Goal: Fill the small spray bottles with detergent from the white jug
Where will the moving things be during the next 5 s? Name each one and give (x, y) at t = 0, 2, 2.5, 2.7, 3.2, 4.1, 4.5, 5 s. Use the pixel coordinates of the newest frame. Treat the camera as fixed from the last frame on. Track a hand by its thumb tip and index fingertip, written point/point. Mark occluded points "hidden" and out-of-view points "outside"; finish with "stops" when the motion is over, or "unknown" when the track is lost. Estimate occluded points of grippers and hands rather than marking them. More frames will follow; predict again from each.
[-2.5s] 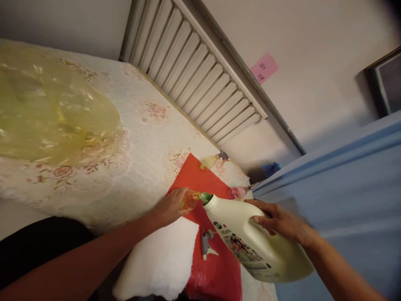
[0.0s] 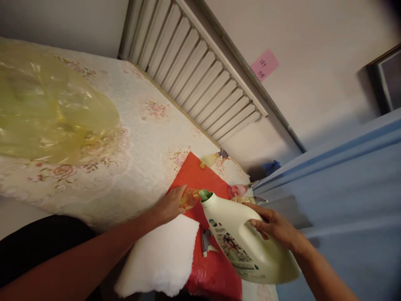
white detergent jug: (246, 241) (223, 186) stops
gray trigger spray head: (206, 241) (206, 241) (206, 241) (206, 241) (206, 241) (213, 239) (253, 218) (255, 188)
right hand: (249, 220)/(240, 205) (241, 203)/(236, 202) (234, 244)/(230, 247) (232, 250)/(227, 253) (224, 257)/(220, 249) (222, 252)/(216, 248) (258, 234)/(249, 233) (260, 206)/(252, 204)

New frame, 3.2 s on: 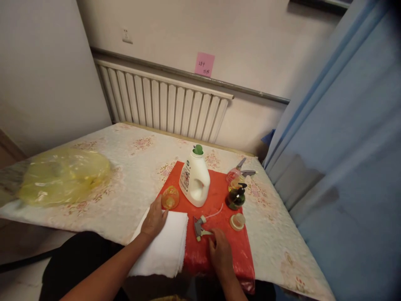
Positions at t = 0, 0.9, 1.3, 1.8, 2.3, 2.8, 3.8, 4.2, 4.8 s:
round clear yellow spray bottle: (170, 198) (169, 199) (169, 199) (168, 199) (169, 200) (169, 200) (172, 199) (170, 196) (183, 218)
gray trigger spray head: (199, 227) (201, 225) (209, 192) (194, 167) (178, 169) (174, 182) (175, 185) (176, 183) (198, 193)
left hand: (166, 209)/(162, 194) (165, 209)/(161, 196) (164, 210)/(161, 197) (164, 210)/(162, 197) (164, 210)/(161, 198) (164, 210)/(161, 197) (173, 206)/(165, 190) (174, 203)/(169, 188) (187, 232)/(183, 199)
right hand: (211, 237)/(209, 231) (210, 233)/(206, 232) (211, 202)/(212, 206) (198, 178)/(197, 180) (184, 178)/(182, 178) (182, 189)/(179, 190) (181, 192)/(179, 194) (181, 191)/(181, 195) (196, 211)/(199, 200)

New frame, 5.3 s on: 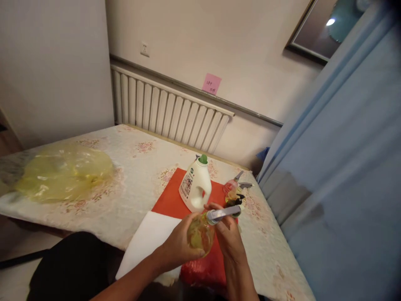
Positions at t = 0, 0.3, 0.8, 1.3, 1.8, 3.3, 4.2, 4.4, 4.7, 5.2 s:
round clear yellow spray bottle: (200, 233) (203, 237) (204, 233) (204, 231) (202, 231) (199, 234) (205, 241) (204, 240) (202, 235) (203, 240)
gray trigger spray head: (222, 214) (222, 217) (230, 204) (225, 203) (223, 203) (220, 202) (227, 207) (226, 207) (228, 209) (231, 214)
left hand: (203, 252)/(204, 216) (205, 254)/(207, 216) (207, 252)/(206, 218) (205, 248)/(204, 215) (205, 247)/(203, 214) (199, 232)/(201, 214) (196, 230)/(215, 244) (195, 234)/(211, 239) (195, 236)/(207, 225) (193, 230)/(209, 230)
right hand: (214, 220)/(212, 206) (214, 224)/(212, 208) (220, 213)/(218, 206) (218, 212)/(216, 205) (216, 212)/(214, 206) (210, 213)/(208, 210) (217, 217)/(213, 211) (216, 218)/(213, 211) (217, 218)/(213, 210) (219, 223)/(216, 214)

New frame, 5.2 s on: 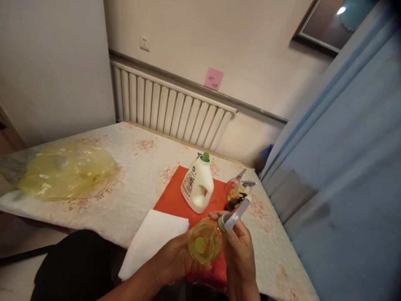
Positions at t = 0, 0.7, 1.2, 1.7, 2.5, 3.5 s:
round clear yellow spray bottle: (206, 241) (203, 240) (202, 240) (199, 243) (196, 238) (195, 239)
gray trigger spray head: (234, 215) (232, 216) (231, 216) (228, 215) (228, 215) (224, 214)
left hand: (195, 231)/(212, 231) (200, 238)/(210, 221) (195, 227)/(209, 223) (194, 232)/(206, 229) (192, 232)/(203, 218) (190, 232)/(203, 224)
right hand: (222, 224)/(219, 215) (218, 222)/(216, 214) (219, 223)/(215, 215) (217, 226)/(213, 216) (214, 224)/(213, 214) (211, 225)/(210, 213)

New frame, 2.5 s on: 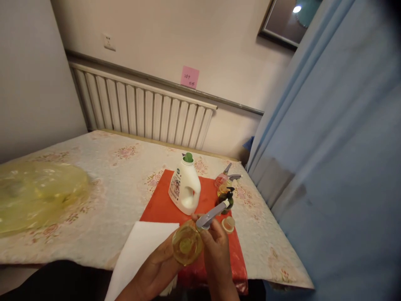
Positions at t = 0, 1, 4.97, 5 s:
round clear yellow spray bottle: (187, 242) (186, 244) (207, 179) (207, 179)
gray trigger spray head: (212, 215) (208, 214) (214, 168) (214, 168)
left hand: (178, 240)/(190, 222) (177, 240)/(190, 228) (154, 227)/(158, 230) (154, 227)/(158, 230)

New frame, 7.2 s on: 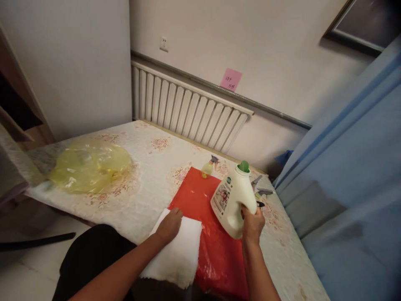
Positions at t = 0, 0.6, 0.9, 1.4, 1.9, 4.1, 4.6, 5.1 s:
white detergent jug: (234, 201) (242, 223) (243, 223) (242, 222) (242, 225) hidden hidden (244, 227)
folded white cloth: (175, 248) (175, 248) (174, 251) (192, 255) (201, 190) (197, 195) stops
left hand: (179, 218)/(182, 220) (162, 216)/(168, 213) (163, 223)/(168, 222) (193, 218)/(191, 214) (207, 176)/(206, 173) (206, 193)/(205, 184) (202, 185)/(202, 180) (197, 178)/(195, 174)
right hand: (243, 208)/(245, 210) (251, 230)/(253, 234) (251, 231)/(253, 235) (251, 232)/(253, 235) (251, 235)/(253, 234) unknown

